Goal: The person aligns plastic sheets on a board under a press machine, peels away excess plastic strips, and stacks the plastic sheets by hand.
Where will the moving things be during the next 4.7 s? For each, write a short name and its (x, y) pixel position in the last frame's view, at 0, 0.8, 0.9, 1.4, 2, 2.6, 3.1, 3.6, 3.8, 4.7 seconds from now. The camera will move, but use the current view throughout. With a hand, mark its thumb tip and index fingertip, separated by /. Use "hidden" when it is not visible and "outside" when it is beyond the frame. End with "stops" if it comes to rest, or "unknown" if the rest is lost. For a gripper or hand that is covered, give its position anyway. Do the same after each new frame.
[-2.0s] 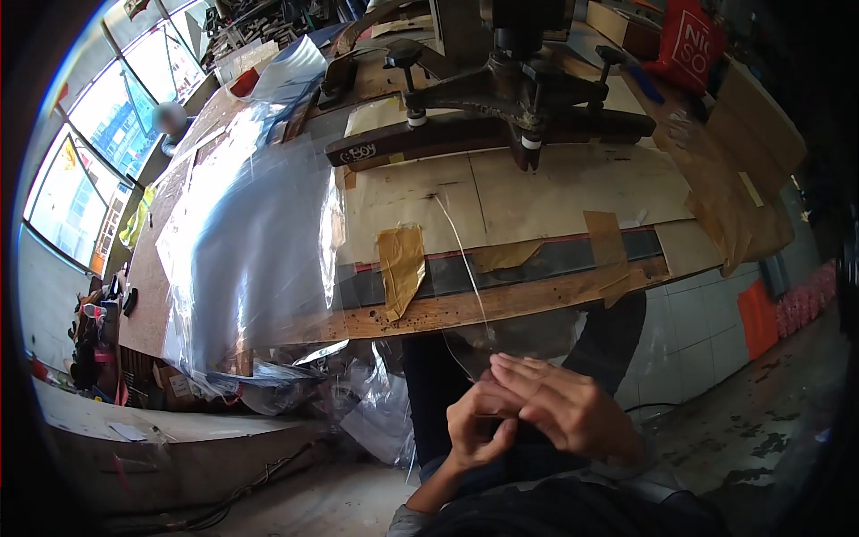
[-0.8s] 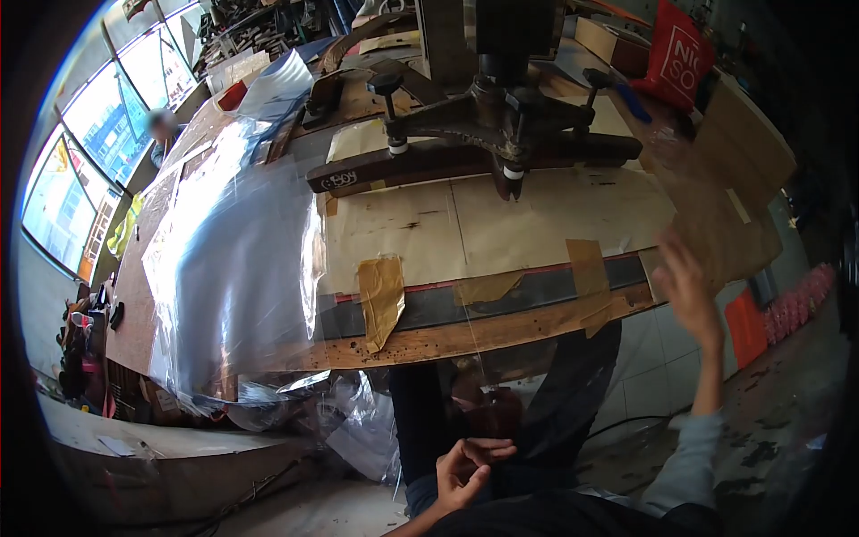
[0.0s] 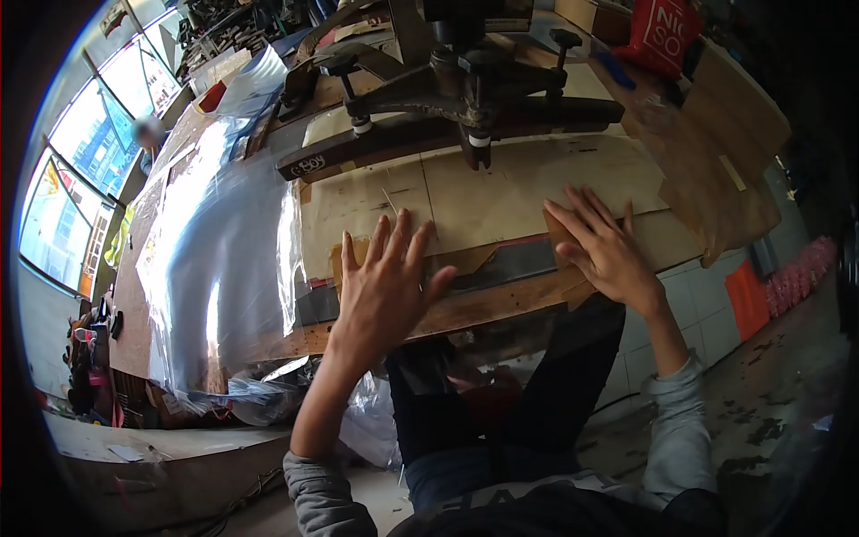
left hand: (447, 271)/(421, 221) (421, 236)/(409, 194) (420, 235)/(409, 194) (420, 236)/(412, 195) (420, 238)/(414, 196) (412, 242)/(403, 201) (406, 239)/(400, 198) (404, 240)/(402, 197) (405, 238)/(402, 198) (390, 335)/(400, 291)
right hand: (555, 254)/(551, 204) (541, 220)/(539, 179) (540, 218)/(537, 177) (540, 218)/(541, 178) (540, 218)/(541, 181) (535, 219)/(533, 182) (531, 215)/(532, 178) (532, 215)/(531, 179) (531, 215)/(532, 179) (586, 293)/(569, 238)

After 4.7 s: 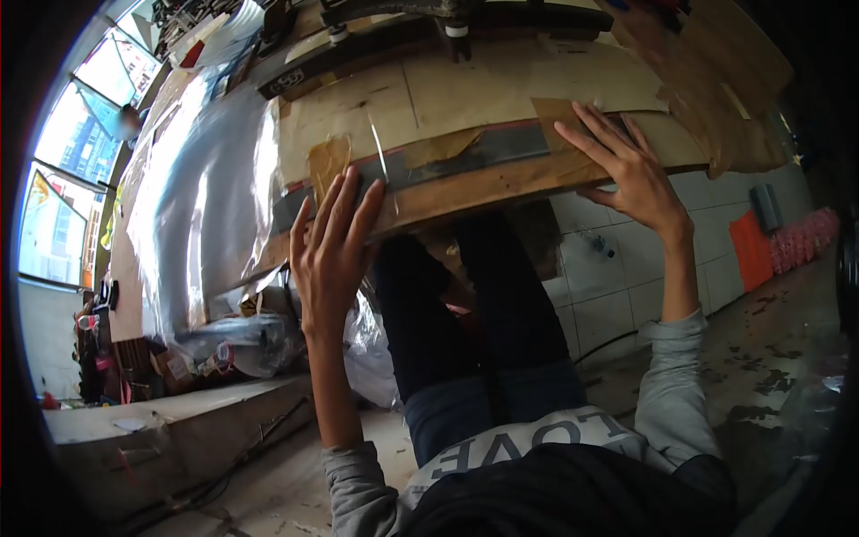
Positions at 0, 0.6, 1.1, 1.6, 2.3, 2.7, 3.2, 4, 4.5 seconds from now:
clear plastic sheet: (463, 134) (462, 133) (466, 132) (465, 133) (466, 135) (466, 134) (468, 134) (444, 135) (457, 128)
left hand: (373, 236)/(378, 178) (369, 241)/(363, 192) (366, 239)/(361, 200) (369, 235)/(363, 202) (369, 236)/(362, 204) (370, 235)/(362, 204) (369, 235)/(362, 203) (366, 230)/(363, 202) (380, 223)/(378, 194)
right hand: (585, 190)/(560, 123) (601, 171)/(576, 129) (601, 169)/(585, 127) (599, 171)/(584, 126) (595, 169)/(584, 127) (596, 167)/(584, 127) (593, 170)/(585, 126) (569, 184)/(557, 162) (606, 123)/(585, 96)

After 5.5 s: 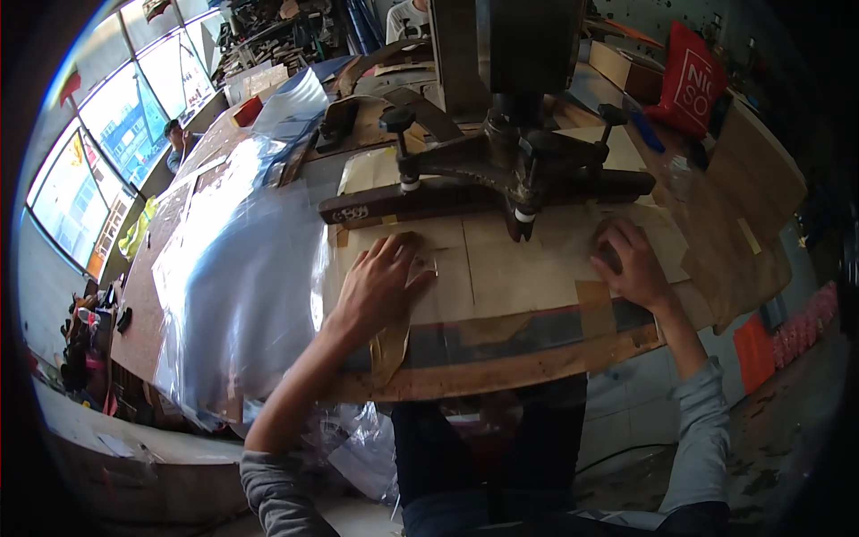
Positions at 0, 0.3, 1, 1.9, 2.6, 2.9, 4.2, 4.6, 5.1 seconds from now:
clear plastic sheet: (507, 315) (506, 315) (493, 328) (522, 317) (519, 317) (516, 314) (496, 316) (496, 315) (501, 322)
left hand: (428, 278)/(420, 237) (422, 279)/(425, 250) (409, 281)/(406, 246) (463, 352)/(448, 285) (448, 291)/(428, 240) (448, 290)/(430, 239) (450, 288)/(426, 236) (447, 282)/(426, 232) unknown
right hand: (596, 261)/(599, 243) (596, 265)/(591, 233) (610, 261)/(605, 260) (600, 317)/(610, 276) (582, 255)/(580, 230) (583, 253)/(581, 230) (589, 251)/(586, 232) (589, 249)/(585, 230) (589, 245)/(582, 227)

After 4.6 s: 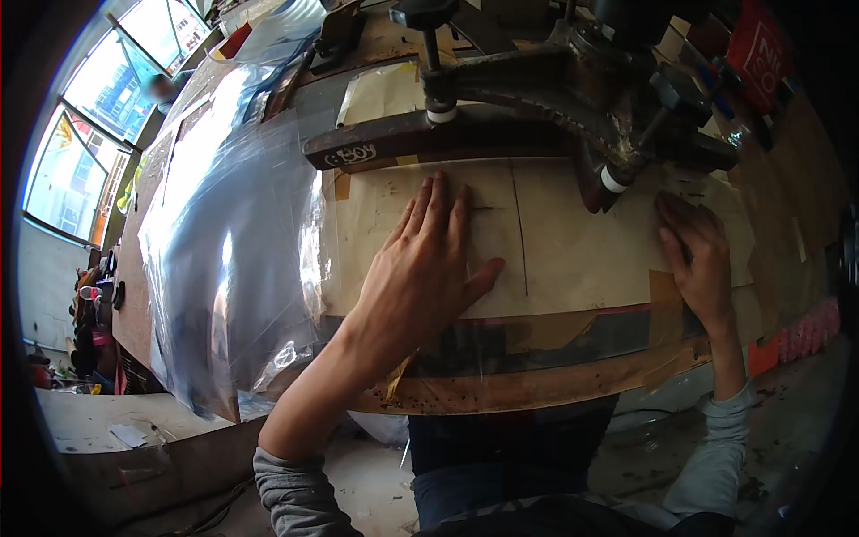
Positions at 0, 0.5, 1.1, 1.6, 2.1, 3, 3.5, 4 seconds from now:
clear plastic sheet: (550, 306) (549, 304) (549, 305) (549, 305) (547, 304) (547, 304) (572, 309) (573, 309)

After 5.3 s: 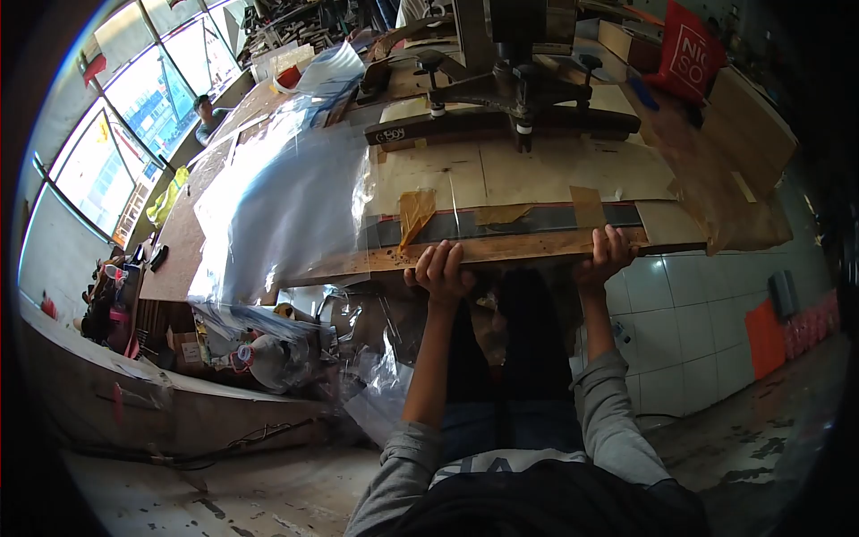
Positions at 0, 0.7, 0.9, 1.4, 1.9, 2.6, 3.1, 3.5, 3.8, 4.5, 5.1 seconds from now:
clear plastic sheet: (517, 208) (516, 207) (517, 207) (518, 208) (515, 208) (501, 208) (509, 199) (497, 248) (500, 219) (502, 191) (449, 154)
left hand: (469, 272)/(456, 244) (468, 270)/(456, 245) (469, 270)/(457, 245) (469, 270)/(456, 246) (468, 271)/(457, 246) (448, 266)/(452, 254) (457, 257)/(463, 236) (444, 367)/(458, 339) (434, 205)/(408, 187) (404, 186)/(406, 186) (284, 199)/(295, 203)
right hand: (585, 262)/(595, 228) (585, 261)/(593, 230) (585, 262)/(594, 230) (586, 262)/(594, 231) (585, 259)/(595, 231) (546, 257)/(555, 233) (586, 214)/(578, 204) (600, 373)/(595, 328) (591, 184)/(603, 168) (605, 174)/(609, 161) (590, 162)/(583, 158)

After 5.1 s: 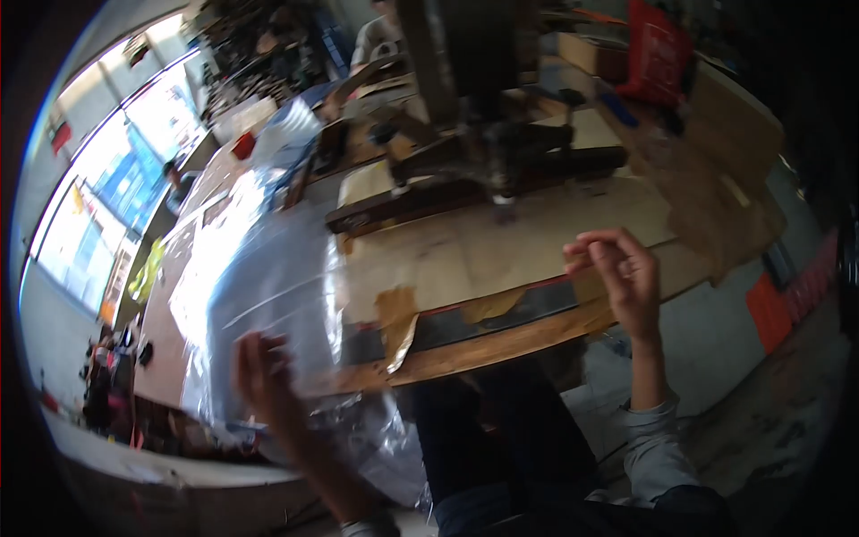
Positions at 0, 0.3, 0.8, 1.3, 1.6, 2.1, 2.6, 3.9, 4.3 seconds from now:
clear plastic sheet: (423, 289) (264, 310) (280, 307) (262, 331) (263, 322) (267, 315) stops
clear plastic sheet: hidden hidden hidden hidden hidden hidden (706, 196) (713, 177) (706, 217)
left hand: (249, 336)/(262, 335) (170, 306)/(172, 301) (428, 403)/(416, 350) (396, 371)/(357, 319) (351, 360)/(314, 315) (461, 421)/(460, 381) (525, 432)/(539, 403) (686, 260)/(685, 234) (693, 206)/(691, 203)
right hand: (591, 246)/(581, 239) (669, 239)/(682, 204) (726, 230)/(725, 212) (696, 245)/(695, 205) (684, 226)/(681, 205) (724, 269)/(728, 243) (672, 238)/(672, 209) (776, 149)/(768, 146) (770, 265)/(771, 231)

